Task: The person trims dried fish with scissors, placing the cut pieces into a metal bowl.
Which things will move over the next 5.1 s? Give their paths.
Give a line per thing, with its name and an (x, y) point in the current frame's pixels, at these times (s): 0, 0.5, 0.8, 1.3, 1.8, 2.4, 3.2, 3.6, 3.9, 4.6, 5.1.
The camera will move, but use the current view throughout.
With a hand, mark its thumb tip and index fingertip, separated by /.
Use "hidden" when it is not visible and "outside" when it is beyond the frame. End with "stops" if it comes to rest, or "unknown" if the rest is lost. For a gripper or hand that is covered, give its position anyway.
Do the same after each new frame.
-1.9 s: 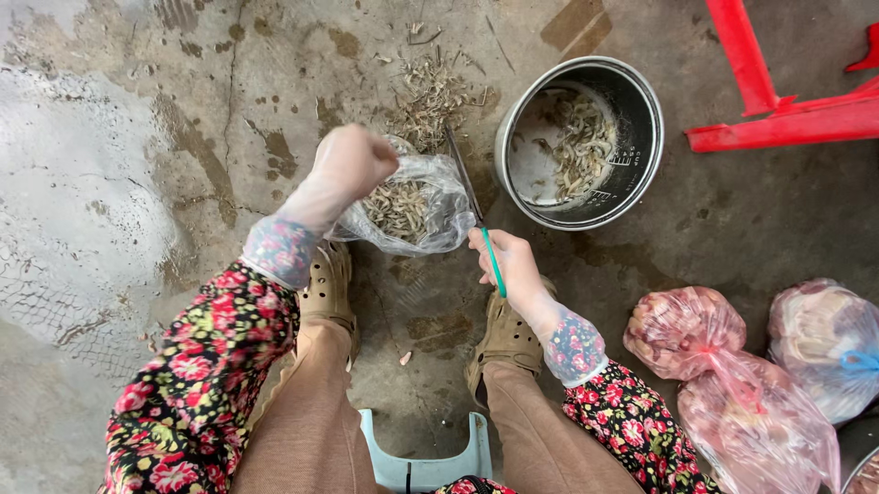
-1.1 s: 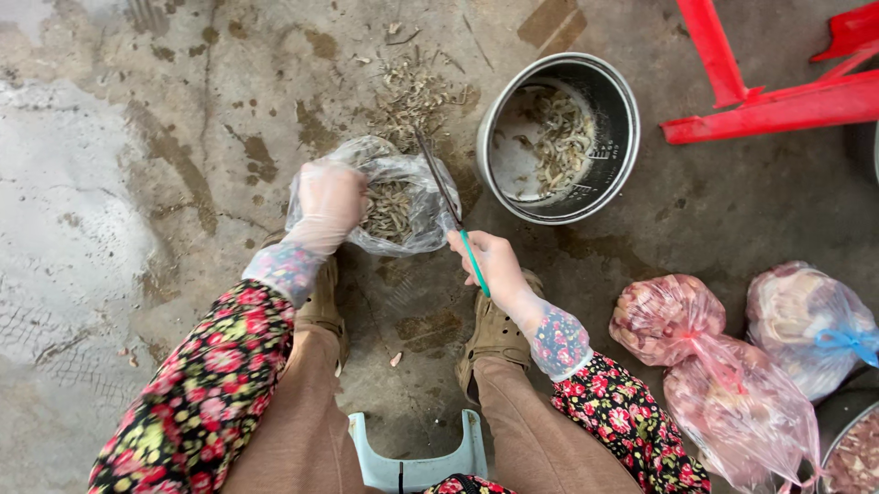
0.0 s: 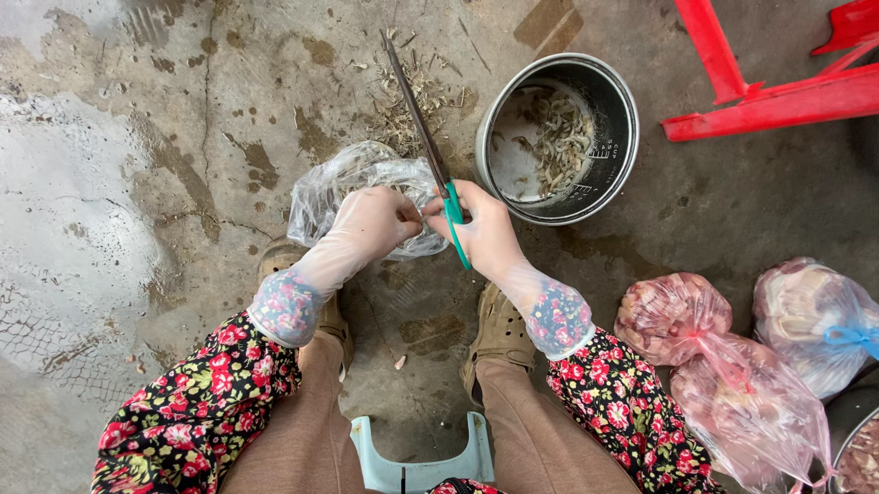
green-handled scissors: (438, 169) (460, 151) (439, 162) (456, 210) (440, 221) (464, 220) (466, 227) (463, 231) (459, 238) (438, 251) (441, 247)
small dried fish: (422, 218) (437, 201) (440, 202) (387, 166) (379, 157) hidden hidden hidden hidden hidden hidden
small dried fish: hidden hidden hidden hidden hidden hidden hidden hidden (376, 195) (381, 176) (402, 176)
left hand: (416, 230)/(411, 223) (426, 214)/(421, 223) (432, 201)/(432, 204) (373, 163)/(379, 163) (373, 165)/(373, 160) (458, 171)/(458, 143) (397, 207)/(394, 203) (375, 204)/(376, 200) (370, 199)/(363, 197) (368, 176)/(373, 177) (387, 173)/(392, 174)
right hand: (431, 220)/(439, 190) (445, 202)/(460, 186) (439, 213)/(461, 185) (454, 244)/(457, 229) (439, 268)/(457, 232) (452, 239)/(462, 247) (456, 249)/(465, 266) (453, 252)/(461, 268) (448, 259)/(457, 274) (444, 277)/(438, 277) (444, 274)/(439, 275)

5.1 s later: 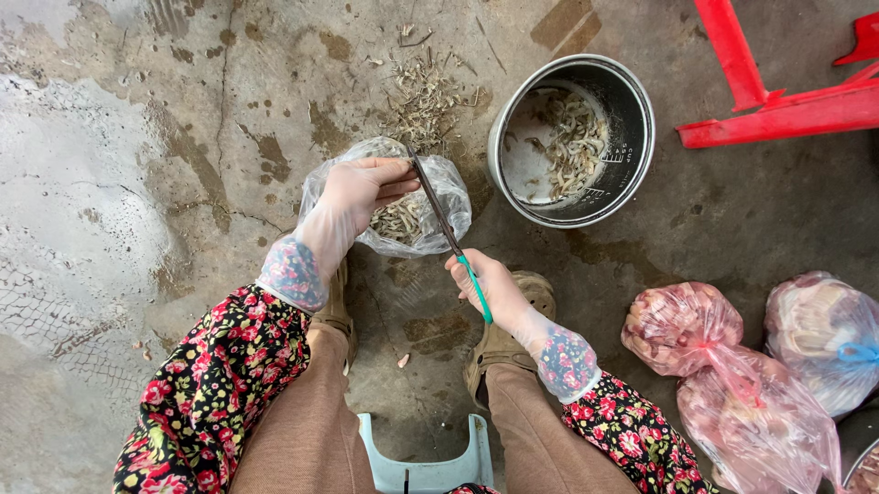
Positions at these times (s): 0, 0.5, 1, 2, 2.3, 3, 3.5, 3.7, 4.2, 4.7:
green-handled scissors: (452, 240) (471, 233) (466, 228) (455, 234) (445, 242) (450, 237) (469, 227) stops
left hand: (400, 163)/(405, 165) (514, 174)/(511, 155) (370, 175)/(380, 170) (381, 164)/(382, 162) (380, 157)/(381, 148) (398, 160)/(397, 156) (470, 173)/(475, 151) (469, 170)/(475, 161) (395, 203)/(395, 200) (389, 206)/(391, 196)
right hand: (454, 266)/(448, 268) (467, 248)/(462, 268) (465, 244)/(461, 268) (459, 255)/(453, 272) (456, 272)/(444, 269) (450, 265)/(448, 267) (466, 248)/(461, 262) stops

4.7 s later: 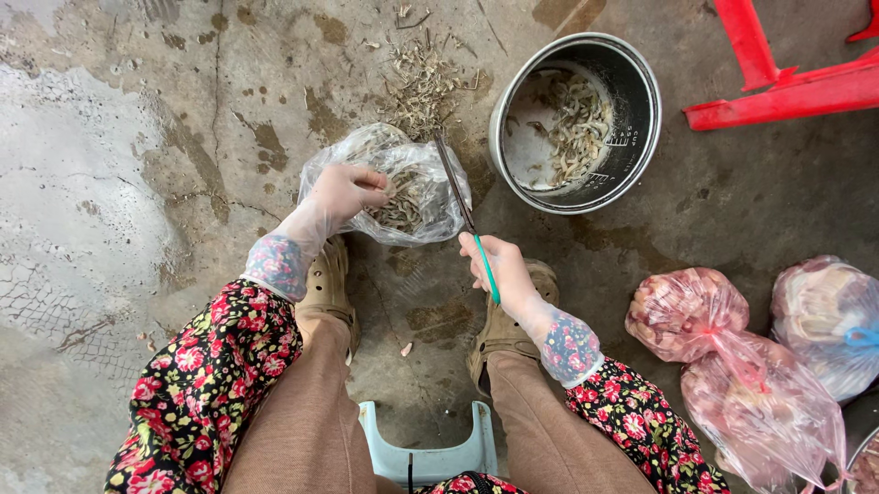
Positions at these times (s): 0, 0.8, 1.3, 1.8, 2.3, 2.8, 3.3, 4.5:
green-handled scissors: (468, 220) (451, 232) (448, 227) (456, 226) (471, 221) (472, 219) (451, 229) (473, 223)
small dried fish: (389, 191) (379, 152) (401, 146) (405, 144) hidden hidden hidden hidden
left hand: (386, 199)/(387, 189) (371, 154)/(373, 151) (396, 148)/(393, 144) (401, 148)/(398, 146) (495, 172)/(505, 138) (390, 187)/(388, 188) (381, 168)/(383, 160) (517, 176)/(531, 150)
right hand: (465, 236)/(464, 258) (458, 256)/(450, 260) (451, 258)/(449, 256) (454, 254)/(458, 258) (466, 239)/(465, 258) (470, 236)/(468, 258) (455, 255)/(456, 267) (468, 241)/(467, 255)

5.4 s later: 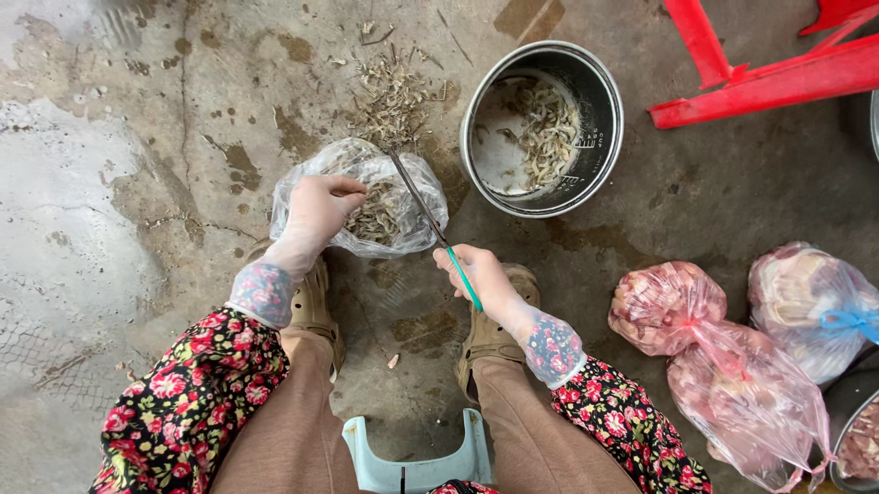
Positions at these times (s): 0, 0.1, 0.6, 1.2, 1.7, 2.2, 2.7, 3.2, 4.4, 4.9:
green-handled scissors: (439, 235) (437, 233) (424, 252) (425, 242) (448, 229) (447, 232) (451, 227) (447, 231) (430, 240) (426, 237)
small dried fish: (367, 193) (364, 189) (357, 187) (366, 174) hidden hidden hidden hidden hidden hidden
left hand: (358, 198)/(360, 190) (356, 191)/(358, 186) (347, 188)/(336, 162) (357, 179)/(347, 131) (469, 183)/(477, 152) (319, 160)/(318, 162) (368, 186)/(372, 183) (350, 179)/(345, 172) (350, 164)/(351, 163) (368, 171)/(361, 160)
right hand: (438, 252)/(440, 270) (439, 256)/(441, 271) (431, 278)/(434, 279) (426, 277)/(439, 269) (443, 250)/(450, 268) (447, 251)/(447, 268) (450, 246)/(452, 268) (447, 248)/(449, 269) (440, 268)/(433, 270) (432, 269)/(430, 267)

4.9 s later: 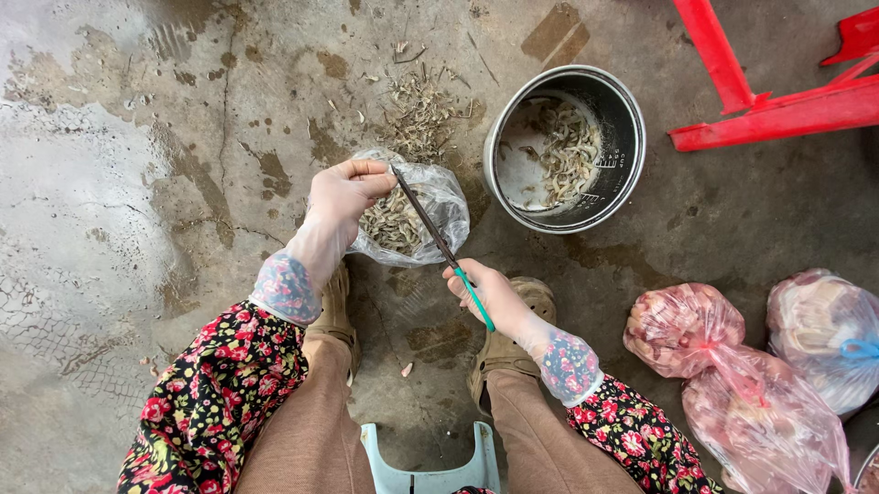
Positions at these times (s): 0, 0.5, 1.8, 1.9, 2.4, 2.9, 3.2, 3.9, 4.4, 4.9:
green-handled scissors: (444, 247) (447, 245) (466, 244) (466, 245) (446, 256) (455, 250) (475, 239) (476, 238) (474, 237) (460, 242)
small dried fish: hidden hidden hidden (406, 209) (387, 180) (403, 178) hidden hidden hidden hidden
small dried fish: hidden hidden hidden hidden hidden hidden hidden hidden (412, 207) (390, 175)
left hand: (391, 180)/(384, 169) (394, 179)/(388, 167) (406, 219)/(406, 219) (398, 209)/(400, 208) (380, 183)/(373, 157) (393, 185)/(388, 145) (496, 193)/(507, 168) (396, 215)/(397, 219) (406, 215)/(405, 209) (380, 179)/(384, 174)
right hand: (449, 278)/(447, 277) (448, 278)/(453, 280) (467, 262)/(460, 277) (466, 263)/(461, 278) (454, 283)/(448, 281) (452, 278)/(461, 284) (469, 256)/(467, 270) (474, 252)/(471, 276) (470, 255)/(470, 276) (460, 263)/(462, 279)

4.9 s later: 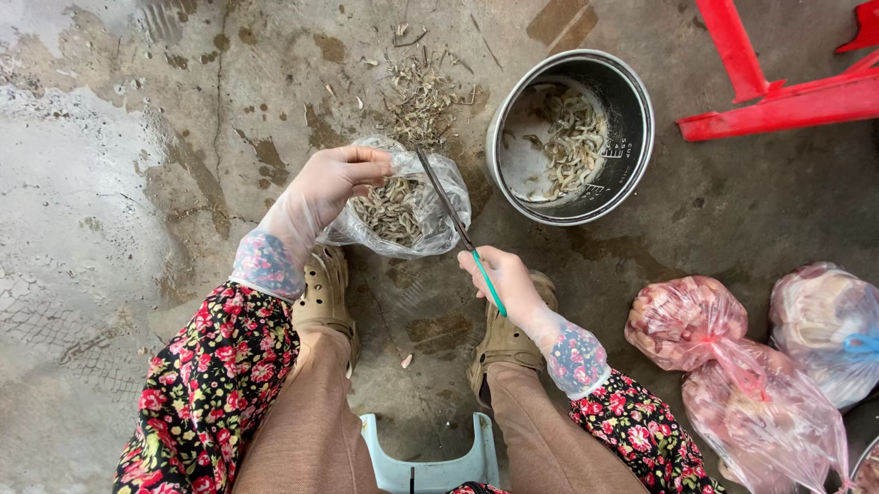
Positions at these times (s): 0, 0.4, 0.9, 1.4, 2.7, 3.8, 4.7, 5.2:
small dried fish: hidden hidden hidden hidden hidden (396, 187) (402, 165) (414, 164)
left hand: (383, 169)/(387, 163) (372, 154)/(378, 151) (381, 158)/(383, 154) (404, 167)/(403, 166) (400, 219)/(400, 216) (392, 190)/(389, 184) (394, 168)/(394, 162) (410, 166)/(407, 160)
right hand: (463, 256)/(465, 272) (460, 266)/(457, 270) (457, 274)/(455, 268) (455, 269)/(456, 266) (475, 248)/(471, 271) (466, 246)/(466, 268) (461, 271)/(451, 272) (461, 266)/(463, 273)

